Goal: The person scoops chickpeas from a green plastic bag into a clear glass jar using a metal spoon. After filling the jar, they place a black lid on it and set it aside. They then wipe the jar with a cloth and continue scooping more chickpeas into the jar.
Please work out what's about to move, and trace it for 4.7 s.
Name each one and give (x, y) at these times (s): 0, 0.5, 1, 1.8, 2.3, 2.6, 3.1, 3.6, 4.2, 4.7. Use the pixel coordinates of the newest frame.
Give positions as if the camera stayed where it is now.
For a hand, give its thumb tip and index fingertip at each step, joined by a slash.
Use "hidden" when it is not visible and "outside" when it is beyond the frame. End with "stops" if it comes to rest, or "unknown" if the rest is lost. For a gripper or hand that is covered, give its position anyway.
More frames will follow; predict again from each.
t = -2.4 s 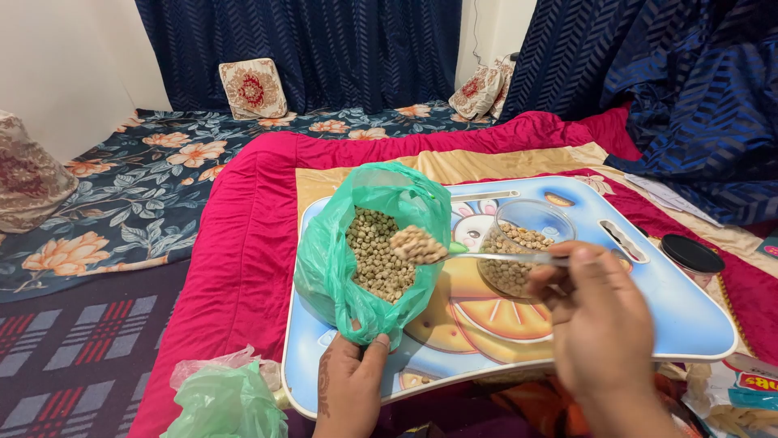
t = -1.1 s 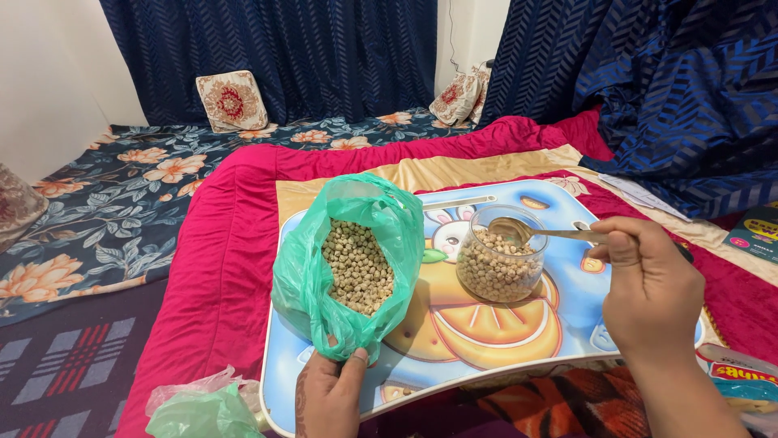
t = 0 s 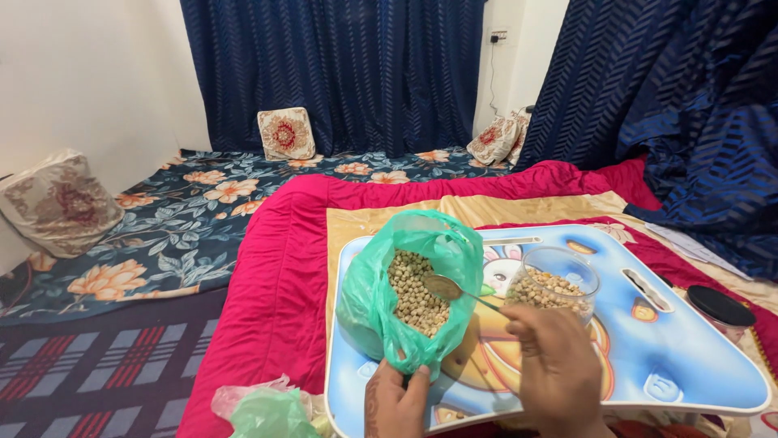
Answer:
metal spoon: (472, 297) (464, 319) (471, 319) (575, 273) (622, 280) (624, 264) (446, 314) (443, 337) (463, 314) (474, 320)
left hand: (421, 369)/(419, 352) (423, 371)/(425, 353) (422, 370)/(426, 361) (418, 373)/(412, 357) (414, 373)/(412, 362) (413, 373)/(414, 367) (415, 370)/(411, 356) (415, 370)/(417, 362) stops
right hand: (519, 326)/(506, 312) (520, 323)/(501, 322) (539, 318)/(512, 318) (690, 277)/(652, 276) (686, 279)/(656, 280) (675, 283)/(650, 274) (505, 362)/(482, 346) (520, 410)/(494, 390) (499, 344)/(481, 332) (526, 319)/(506, 323)

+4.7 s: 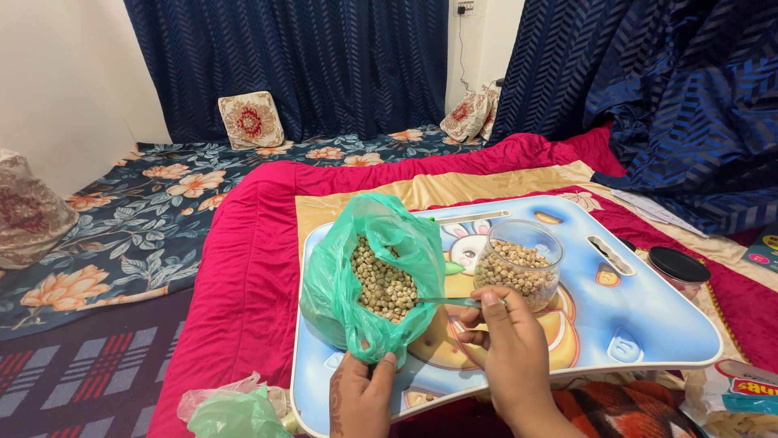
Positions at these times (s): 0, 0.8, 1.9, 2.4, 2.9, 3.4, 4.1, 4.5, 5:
metal spoon: (440, 301) (440, 289) (582, 244) (595, 226) (438, 292) (423, 315) (438, 302) (447, 285) (457, 269)
right hand: (490, 295)/(472, 301) (519, 287)/(497, 290) (684, 239)/(661, 245) (683, 237)/(655, 240) (500, 323)/(477, 315) (497, 368)/(469, 361) (498, 345)/(474, 342) (495, 326)/(478, 321) (532, 335)/(513, 324)

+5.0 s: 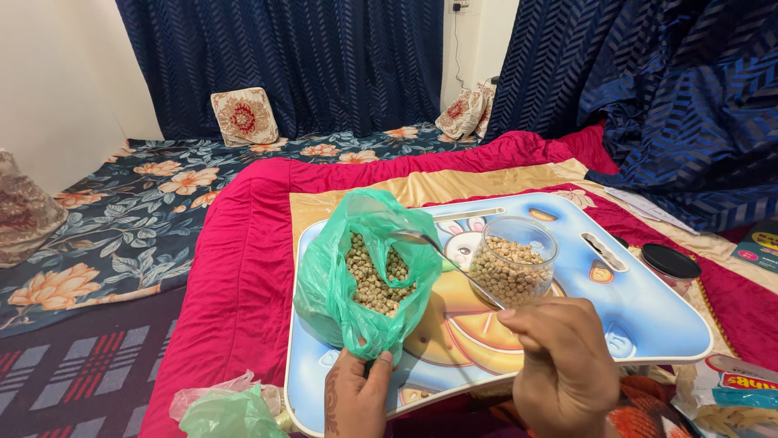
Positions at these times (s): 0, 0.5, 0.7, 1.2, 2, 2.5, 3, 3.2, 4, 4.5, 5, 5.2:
metal spoon: (452, 264) (423, 308) (430, 288) (443, 261) (423, 291) (432, 298) (426, 298) (429, 296) (499, 254) (580, 245) (581, 238) (574, 235)
right hand: (527, 329)/(508, 319) (472, 355)/(453, 343) (484, 339)/(463, 326) (490, 292)/(479, 283) (482, 309)/(463, 300) (487, 298)/(459, 301) (499, 294)/(470, 298) (506, 293)/(476, 296) (620, 256)/(577, 257) (683, 243)/(643, 248) (658, 248)/(631, 244) (672, 252)/(641, 246)

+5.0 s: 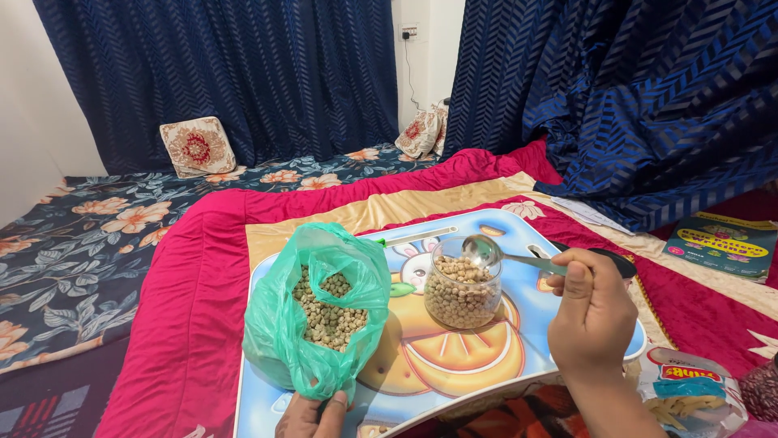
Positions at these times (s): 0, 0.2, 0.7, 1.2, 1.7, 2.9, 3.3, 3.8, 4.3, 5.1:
metal spoon: (517, 258) (510, 256) (502, 269) (510, 248) (373, 342) (381, 323) (383, 317) (405, 302) (521, 258) (511, 248)
right hand: (582, 263)/(561, 260) (592, 267)/(568, 262) (567, 270)/(547, 268) (624, 288)/(598, 264) (414, 366)/(392, 362) (442, 305)/(425, 312) (459, 299)/(441, 305) (489, 285)/(472, 290) (614, 257)/(588, 258) (598, 256)/(569, 253)

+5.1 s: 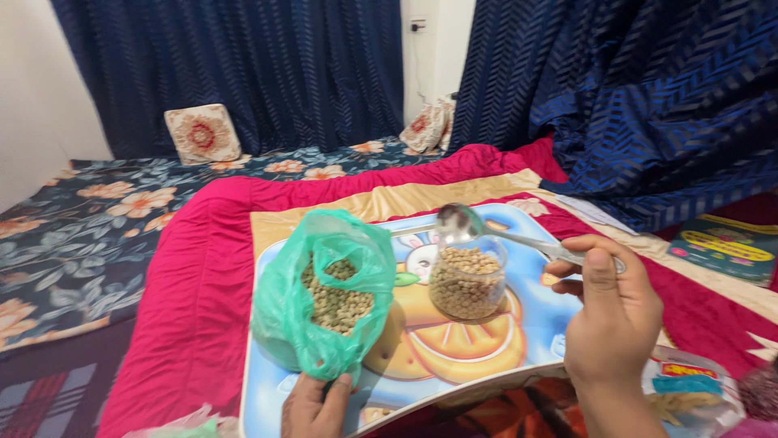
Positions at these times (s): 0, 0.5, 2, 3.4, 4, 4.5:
metal spoon: (517, 238) (382, 307) (384, 323) (417, 312) (518, 255) (532, 258)
right hand: (603, 247)/(573, 245) (416, 334)/(399, 320) (445, 317)/(427, 323) (501, 290)/(480, 296) (608, 251)/(593, 255) (596, 248)/(574, 247)

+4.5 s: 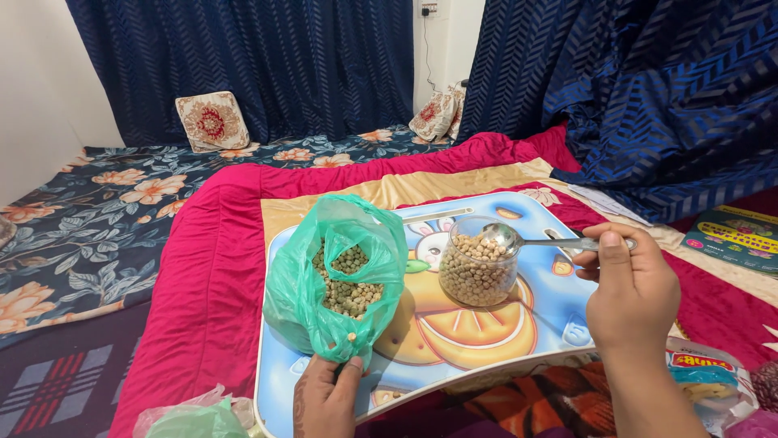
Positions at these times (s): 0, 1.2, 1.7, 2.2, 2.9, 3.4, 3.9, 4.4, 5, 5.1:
metal spoon: (547, 242) (410, 287) (365, 344) (387, 302) (383, 317) (393, 308) (390, 310) (409, 308) (468, 271) (504, 255)
left hand: (354, 361)/(356, 342) (345, 346)/(355, 335) (319, 341)/(321, 351) (331, 362)/(319, 335) (333, 360)/(323, 318) (334, 358)/(323, 318) stops
right hand: (614, 232)/(591, 231) (471, 303)/(452, 296) (430, 364)/(409, 356) (433, 328)/(420, 320) (429, 320)/(416, 324) (465, 296)/(441, 299) (459, 299)/(436, 305) (458, 302)/(442, 306) (541, 262)/(522, 261) (577, 249)/(558, 252)

